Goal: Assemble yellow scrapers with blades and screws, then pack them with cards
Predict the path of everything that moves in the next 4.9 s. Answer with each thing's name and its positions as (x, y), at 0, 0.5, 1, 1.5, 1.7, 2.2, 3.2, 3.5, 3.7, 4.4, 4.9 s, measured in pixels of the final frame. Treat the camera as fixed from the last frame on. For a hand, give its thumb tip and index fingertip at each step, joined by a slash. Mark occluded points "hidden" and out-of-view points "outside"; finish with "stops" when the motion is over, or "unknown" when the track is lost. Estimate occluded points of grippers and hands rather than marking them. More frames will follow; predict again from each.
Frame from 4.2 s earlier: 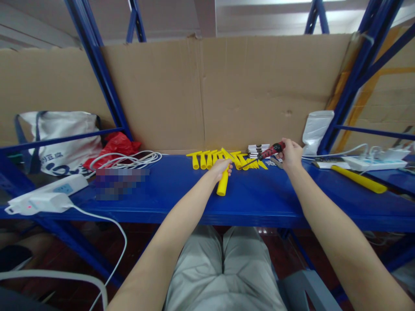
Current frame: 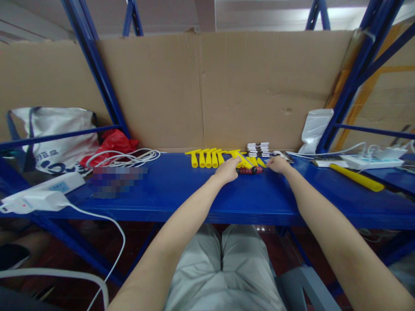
yellow T-shaped scraper: (237, 160) (238, 160) (238, 160) (238, 159) (237, 158) (238, 158) (229, 167) (233, 167) (235, 170) (238, 172) (238, 172)
left hand: (233, 170)/(241, 162) (235, 169)/(244, 162) (235, 169)/(243, 162) (234, 169)/(243, 161) (232, 167)/(241, 159) (233, 169)/(243, 156) (235, 166)/(230, 145) (239, 165)/(235, 143) (243, 169)/(241, 147) (246, 175)/(245, 153) (246, 175)/(245, 153)
right hand: (265, 164)/(265, 165) (246, 159)/(249, 161) (246, 161)/(247, 163) (247, 160)/(247, 159) (246, 158)/(246, 160) (245, 156)/(250, 161) (276, 163)/(273, 161) (272, 164)/(269, 162) (273, 166)/(269, 163) (269, 163)/(267, 163) (267, 164)/(264, 166)

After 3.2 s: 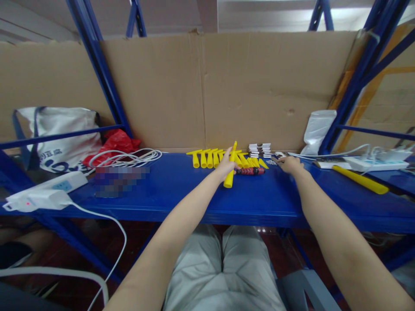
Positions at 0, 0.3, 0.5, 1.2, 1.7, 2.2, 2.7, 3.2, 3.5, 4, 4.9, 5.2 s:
yellow T-shaped scraper: (231, 168) (234, 168) (237, 170) (240, 173) (240, 173) (239, 172) (239, 171) (239, 173) (239, 173) (239, 173) (239, 172) (236, 168)
left hand: (237, 167)/(232, 146) (241, 166)/(237, 144) (244, 170)/(243, 148) (248, 176)/(247, 153) (248, 176)/(247, 153) (246, 174)/(245, 150) (247, 171)/(243, 149) (246, 173)/(248, 152) (245, 173)/(248, 152) (245, 174)/(249, 153) (246, 172)/(250, 149) (242, 166)/(240, 145)
right hand: (278, 164)/(275, 162) (274, 165)/(271, 163) (275, 167)/(270, 163) (271, 164)/(269, 164) (269, 165)/(266, 167) (271, 166)/(268, 168) (271, 163)/(266, 162) (252, 152)/(255, 149) (250, 154)/(254, 150) (250, 154)/(253, 150) (250, 151)/(251, 154) (251, 154)/(257, 156)

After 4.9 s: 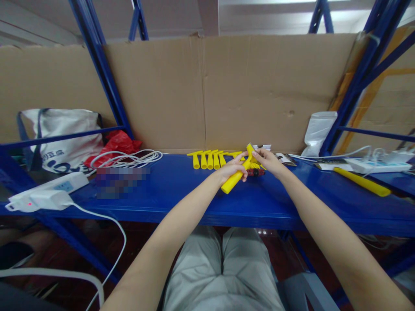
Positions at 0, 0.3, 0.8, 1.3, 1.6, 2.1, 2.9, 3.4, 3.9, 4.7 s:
red and black screwdriver: (252, 173) (252, 173) (249, 173) (248, 162) (266, 157) (278, 149) (275, 149) (276, 147) (276, 147) (260, 144)
yellow T-shaped scraper: (239, 173) (236, 169) (233, 167) (233, 167) (232, 168) (233, 170) (236, 173) (235, 173) (235, 172) (229, 169)
left hand: (246, 173)/(250, 150) (242, 167)/(240, 146) (239, 163)/(233, 145) (238, 163)/(232, 146) (238, 164)/(232, 147) (239, 167)/(235, 151) (242, 170)/(240, 153) (243, 170)/(241, 153) (243, 169)/(241, 153) (235, 165)/(227, 148)
right hand: (250, 152)/(251, 155) (252, 155)/(257, 157) (256, 177)/(258, 176) (254, 156)/(259, 160) (277, 134)/(280, 146) (301, 137)/(301, 143) (300, 135)/(296, 142) (300, 138)/(298, 144) (300, 138)/(297, 144) (282, 132)/(279, 138)

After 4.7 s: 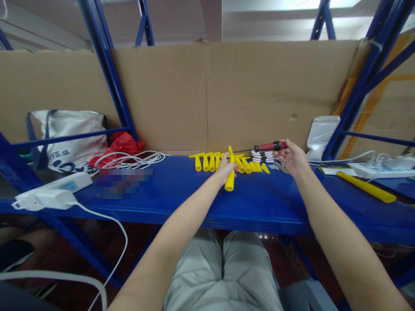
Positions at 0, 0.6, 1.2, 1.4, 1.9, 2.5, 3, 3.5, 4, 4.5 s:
right hand: (285, 136)/(281, 142) (282, 143)/(283, 149) (281, 142)/(282, 148) (281, 142)/(284, 149) (285, 140)/(281, 145) (284, 141)/(285, 148) (286, 138)/(286, 146) (286, 138)/(284, 146) (290, 138)/(289, 147) (289, 138)/(284, 145)

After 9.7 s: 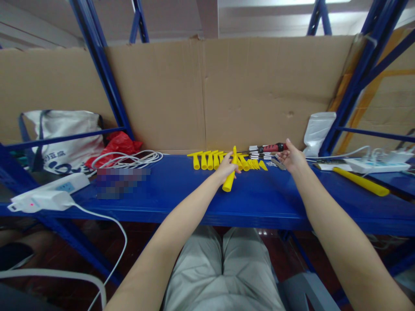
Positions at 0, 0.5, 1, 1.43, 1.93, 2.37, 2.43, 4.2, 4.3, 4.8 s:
red and black screwdriver: (267, 149) (268, 149) (264, 159) (249, 164) (245, 171) stops
black and white packaging card: hidden hidden hidden hidden (283, 159) (283, 159) (283, 159) hidden (278, 131) (243, 140)
left hand: (239, 169)/(234, 151) (239, 170)/(236, 151) (235, 167)/(233, 149) (232, 167)/(231, 157) (231, 168)/(229, 157) (229, 166)/(231, 159) (227, 163)/(228, 158) (214, 152)/(217, 149) (214, 154)/(217, 150) (216, 156)/(217, 152)
right hand: (285, 136)/(287, 146) (288, 135)/(290, 147) (277, 139)/(286, 148) (260, 155)/(263, 159) (255, 165)/(258, 171) (258, 166)/(261, 173) (260, 166)/(262, 172) unknown

